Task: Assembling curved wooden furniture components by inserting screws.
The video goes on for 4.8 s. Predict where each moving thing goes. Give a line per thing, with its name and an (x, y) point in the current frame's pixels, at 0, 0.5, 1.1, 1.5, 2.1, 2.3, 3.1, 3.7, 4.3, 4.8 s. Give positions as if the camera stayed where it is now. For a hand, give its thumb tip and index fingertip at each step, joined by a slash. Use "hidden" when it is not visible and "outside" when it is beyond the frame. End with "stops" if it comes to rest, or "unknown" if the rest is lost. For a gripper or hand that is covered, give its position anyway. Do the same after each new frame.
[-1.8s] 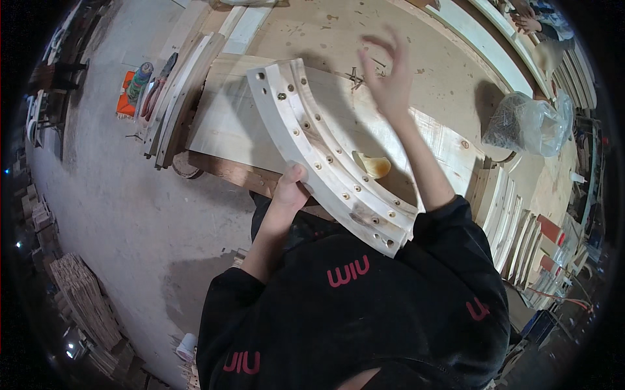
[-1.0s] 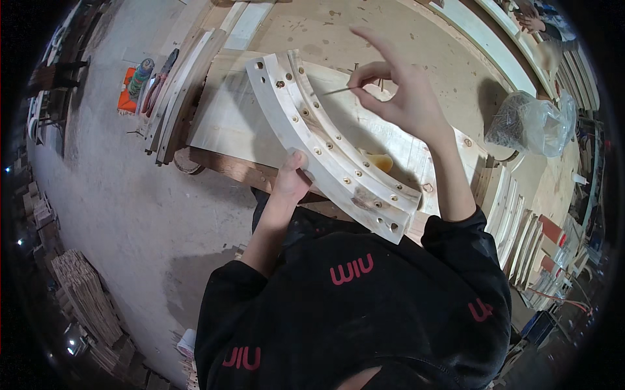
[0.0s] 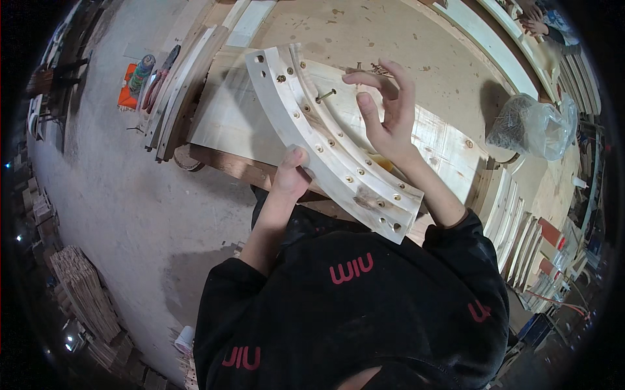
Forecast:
stack of curved wooden pieces: (326, 151) (318, 150) (322, 147) (324, 150) (324, 151) (324, 150) (314, 155) (316, 149) (320, 147) (318, 144)
brass screw: (326, 96) (310, 102) (315, 100) (315, 99) hidden hidden (306, 103) (308, 97) hidden hidden
brass screw: hidden hidden hidden (314, 92) (313, 104) (312, 102) (294, 110) (298, 105) hidden hidden
brass screw: hidden hidden hidden hidden hidden hidden hidden (313, 94) (293, 109) (295, 104)
left hand: (298, 151)/(313, 125) (287, 152)/(303, 127) (292, 150)/(306, 126) (292, 150)/(308, 126) (294, 152)/(312, 125) (295, 152)/(314, 124) (281, 156)/(302, 128) (286, 150)/(305, 123) stops
right hand: (353, 100)/(374, 57) (381, 70)/(393, 45) (358, 57)/(374, 34) (335, 87)/(360, 30) (325, 112)/(334, 62) (351, 109)/(361, 72) (370, 72)/(362, 43) (335, 91)/(313, 23) (315, 107)/(267, 54) (325, 104)/(318, 41)

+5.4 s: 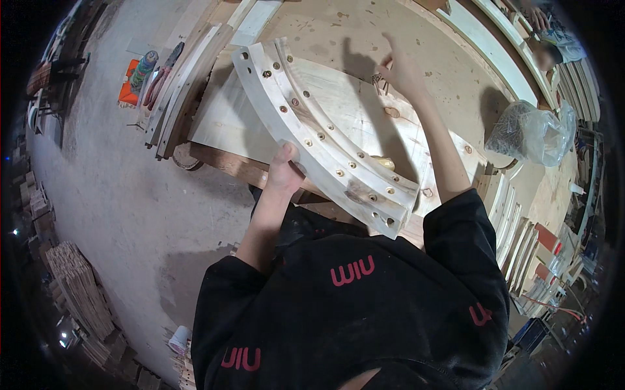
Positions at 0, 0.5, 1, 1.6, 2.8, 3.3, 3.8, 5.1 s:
stack of curved wooden pieces: (315, 142) (314, 141) (313, 139) (311, 139) (240, 154) (241, 152) (252, 148) (298, 143)
brass screw: (306, 94) (305, 92) (304, 90) (301, 91) (217, 116) (220, 113) (228, 104) (282, 94)
brass screw: (295, 102) (294, 101) (293, 99) (289, 99) (210, 128) (211, 125) (220, 117) (273, 103)
brass screw: (283, 109) (282, 107) (280, 105) (278, 106) (201, 140) (203, 136) (212, 127) (263, 111)
brass screw: hidden hidden (351, 107) (333, 116) (248, 137) (250, 133) (261, 127) hidden
brass screw: hidden hidden hidden hidden hidden hidden (339, 50) (302, 140)
right hand: (376, 66)/(384, 37) (379, 83)/(393, 54) (366, 95)/(374, 50) (343, 119)/(351, 87) (324, 43)/(344, 23) (335, 64)/(327, 37) (330, 67)/(320, 23) (325, 141)/(268, 88)

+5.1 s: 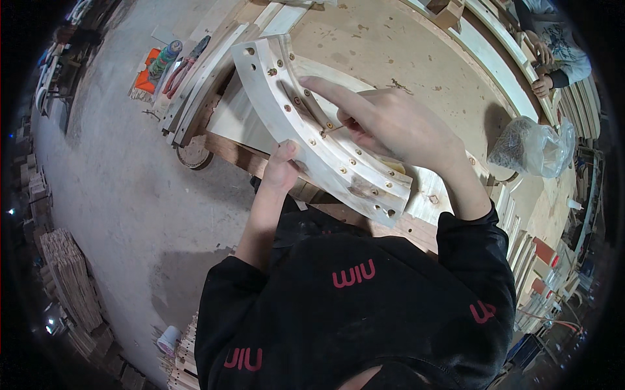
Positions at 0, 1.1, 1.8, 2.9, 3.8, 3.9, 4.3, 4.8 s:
brass screw: hidden hidden (396, 81) (330, 132) (313, 141) (312, 140) (314, 136) (310, 136)
brass screw: hidden hidden hidden hidden hidden hidden (400, 79) (369, 132)
right hand: (351, 134)/(308, 79) (343, 135)/(334, 79) (398, 85)/(400, 59) (345, 136)/(352, 60) (397, 77)/(406, 54) (394, 78)/(403, 55) (396, 69)/(408, 48) (376, 121)/(388, 73)

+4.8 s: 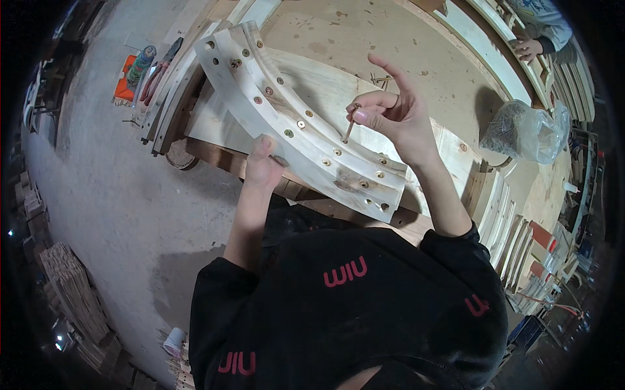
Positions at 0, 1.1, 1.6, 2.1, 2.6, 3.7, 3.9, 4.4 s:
stack of curved wooden pieces: (296, 131) (284, 133) (284, 131) (286, 130) (277, 131) (230, 112) (247, 107) (243, 110)
brass screw: (279, 81) (266, 84) (265, 81) (266, 78) (254, 80) (197, 74) (220, 65) (214, 69)
brass screw: (269, 91) (254, 95) (255, 92) (255, 90) (243, 93) (191, 92) (214, 84) (208, 88)
brass screw: (258, 99) (242, 106) (242, 103) (243, 102) (231, 105) (185, 114) (206, 103) (200, 106)
brass screw: (309, 113) (296, 115) (296, 113) (298, 112) (288, 111) (242, 92) (262, 89) (258, 91)
brass screw: (301, 124) (288, 128) (288, 125) (290, 124) (281, 125) (238, 109) (258, 106) (254, 108)
brass screw: (289, 134) (276, 138) (275, 135) (277, 134) (268, 135) (231, 128) (250, 123) (246, 126)
brass screw: (350, 128) (332, 140) (333, 138) (335, 137) (327, 135) (286, 104) (306, 106) (303, 106)
brass screw: hidden (381, 63) (386, 81) (383, 144) (375, 145) (331, 112) (348, 116) (349, 118)
brass screw: hidden hidden hidden hidden hidden (372, 46) (311, 102) (308, 115)
left hand: (262, 140)/(275, 110) (252, 146)/(268, 115) (252, 143)/(266, 114) (252, 145)/(270, 112) (244, 147)/(260, 114) (211, 135)/(205, 106) (227, 136)/(224, 95) (224, 141)/(223, 100)
right hand: (356, 116)/(369, 62) (392, 71)/(404, 53) (391, 77)/(398, 40) (389, 146)/(378, 73) (388, 134)/(386, 71) (381, 46)/(398, 24) (335, 89)/(343, 16) (317, 112)/(313, 48)

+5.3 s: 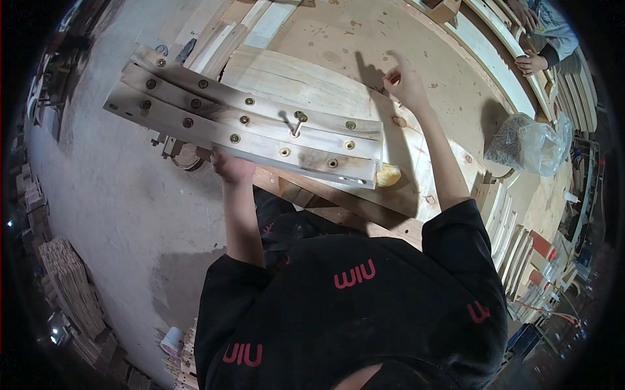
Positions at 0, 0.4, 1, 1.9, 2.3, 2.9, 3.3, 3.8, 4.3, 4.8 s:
stack of curved wooden pieces: (242, 123) (257, 122) (250, 123) (243, 123) (241, 122) (265, 114) (265, 117) (226, 124) (226, 125) (243, 122)
brass screw: (203, 84) (225, 79) (215, 80) (207, 82) (204, 83) (253, 72) (256, 75) (184, 90) (188, 90) (210, 82)
brass screw: (196, 102) (217, 99) (207, 100) (200, 102) (197, 103) (247, 89) (251, 91) (179, 111) (182, 109) (204, 101)
brass screw: (187, 122) (209, 118) (199, 120) (192, 121) (189, 122) (241, 105) (246, 107) (174, 131) (176, 128) (198, 120)
brass screw: (249, 101) (272, 102) (263, 101) (253, 103) (250, 103) (291, 103) (292, 105) (232, 103) (235, 105) (257, 103)
brass screw: (244, 120) (267, 121) (258, 121) (249, 121) (246, 121) (287, 117) (259, 119) (230, 122) (231, 123) (254, 120)
brass screw: (234, 138) (257, 138) (248, 139) (240, 139) (236, 139) (281, 132) (284, 134) (222, 141) (223, 141) (247, 138)
brass screw: (298, 114) (319, 119) (313, 119) (302, 118) (298, 117) (329, 122) (307, 117) (283, 112) (284, 115) (305, 117)
brass screw: (351, 125) (367, 133) (363, 130) (353, 127) (348, 126) (343, 124) (340, 122) (335, 119) (336, 122) (339, 125)
brass screw: (299, 125) (324, 130) (311, 134) (301, 132) (297, 132) (329, 136) (306, 132) (281, 128) (283, 130) (307, 132)
brass screw: (389, 78) (381, 101) (385, 134) (356, 140) (349, 142) (344, 139) (341, 138) (336, 136) (337, 138) (345, 142)
brass screw: hidden hidden hidden hidden (414, 89) (329, 152) (324, 161) (272, 146) (273, 151) (297, 151)
brass screw: hidden hidden hidden hidden hidden hidden hidden hidden (397, 82) (341, 158)
left hand: (210, 146)/(218, 104) (191, 146)/(224, 114) (220, 159)/(229, 106) unknown
right hand: (388, 82)/(387, 54) (393, 81)/(424, 13) (403, 126)/(424, 41) (409, 96)/(409, 74) (411, 94)/(408, 69) (358, 149)/(300, 113) (343, 171)/(290, 134) (398, 67)/(406, 46) (392, 85)/(387, 54) (348, 157)/(372, 61)

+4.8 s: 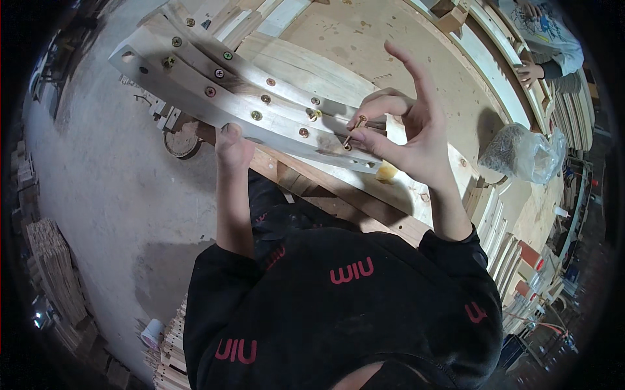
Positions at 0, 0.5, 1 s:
brass screw: (354, 132) (349, 143) (343, 149)
right hand: (360, 132)/(390, 48) (359, 152)/(372, 71) (375, 147)/(373, 83)

